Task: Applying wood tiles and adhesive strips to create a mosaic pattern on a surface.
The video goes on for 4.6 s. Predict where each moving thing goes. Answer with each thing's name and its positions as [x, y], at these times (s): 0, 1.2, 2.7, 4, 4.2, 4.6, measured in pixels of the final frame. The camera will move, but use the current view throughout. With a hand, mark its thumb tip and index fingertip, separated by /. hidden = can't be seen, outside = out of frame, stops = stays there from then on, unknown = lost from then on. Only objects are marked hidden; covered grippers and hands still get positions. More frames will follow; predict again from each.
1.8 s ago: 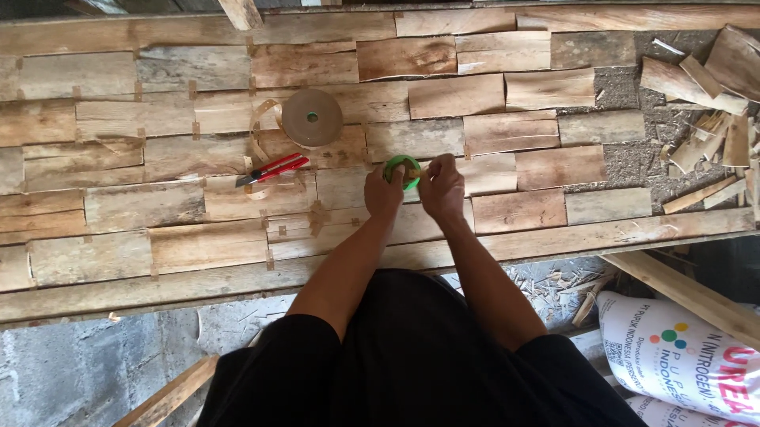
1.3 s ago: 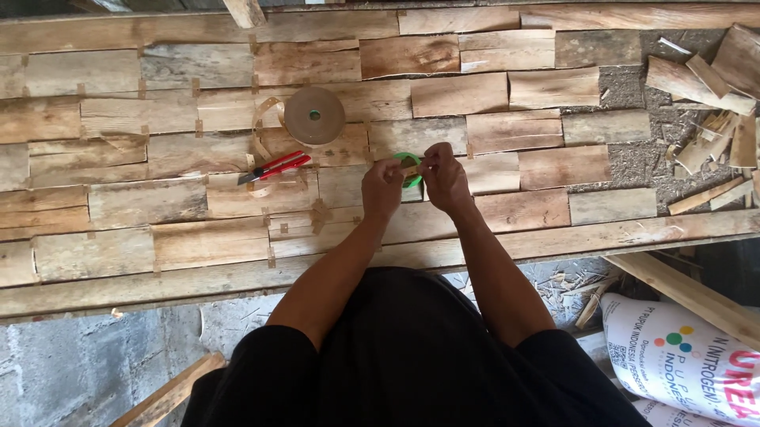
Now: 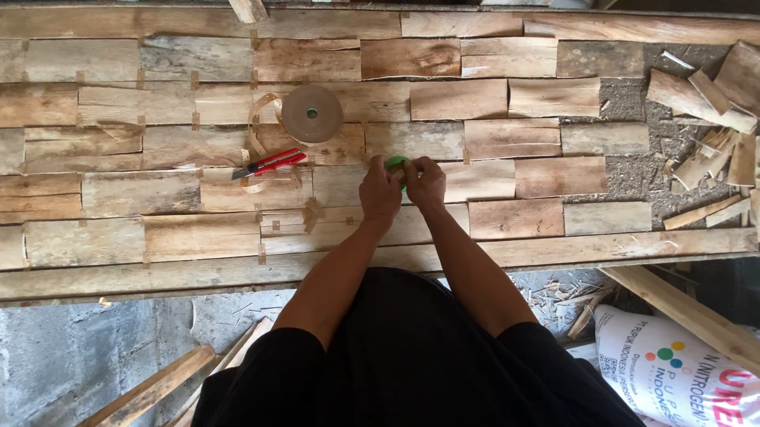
short strip of brown paper tape: [400, 173] [414, 110] hidden hidden hidden hidden
left hand: [394, 174]/[387, 161] [392, 141]/[380, 130] [374, 122]/[362, 79] [371, 123]/[362, 80] [371, 119]/[361, 77] [378, 108]/[366, 69]
right hand: [406, 161]/[411, 167] [422, 102]/[423, 101] [416, 79]/[409, 24] [417, 78]/[410, 21] [416, 76]/[410, 19] [399, 61]/[407, 10]

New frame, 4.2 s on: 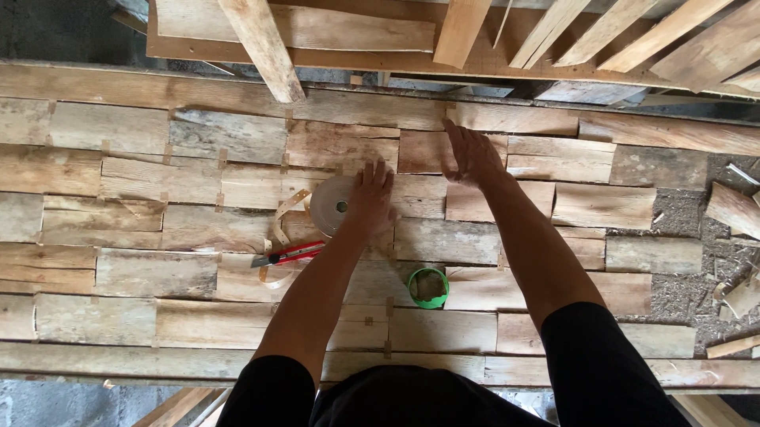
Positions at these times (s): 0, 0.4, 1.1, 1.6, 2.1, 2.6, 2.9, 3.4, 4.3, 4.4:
left hand: [395, 212]/[389, 169] [405, 202]/[395, 161] [400, 194]/[392, 159] [412, 194]/[399, 140] [416, 178]/[399, 140] [421, 177]/[402, 143] [419, 185]/[397, 139] stops
right hand: [447, 175]/[447, 119] [432, 161]/[445, 114] [406, 135]/[406, 132] [406, 130]/[405, 128] [411, 134]/[404, 128] [407, 151]/[403, 126] [413, 125]/[415, 105] [404, 128]/[421, 108] [404, 136]/[420, 108] [404, 134]/[416, 105]

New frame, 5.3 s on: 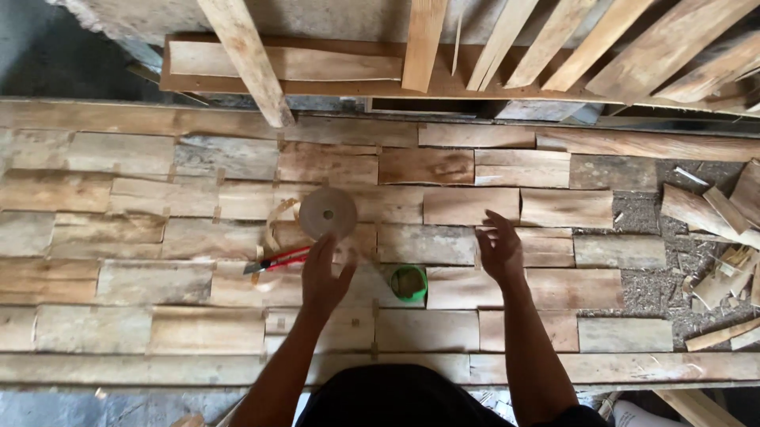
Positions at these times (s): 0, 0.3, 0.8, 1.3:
left hand: [354, 260]/[335, 236] [339, 328]/[318, 312] [335, 347]/[325, 335] [305, 359]/[297, 345]
right hand: [478, 232]/[487, 212] [476, 259]/[483, 239] [408, 307]/[408, 290] [335, 292]/[339, 276]

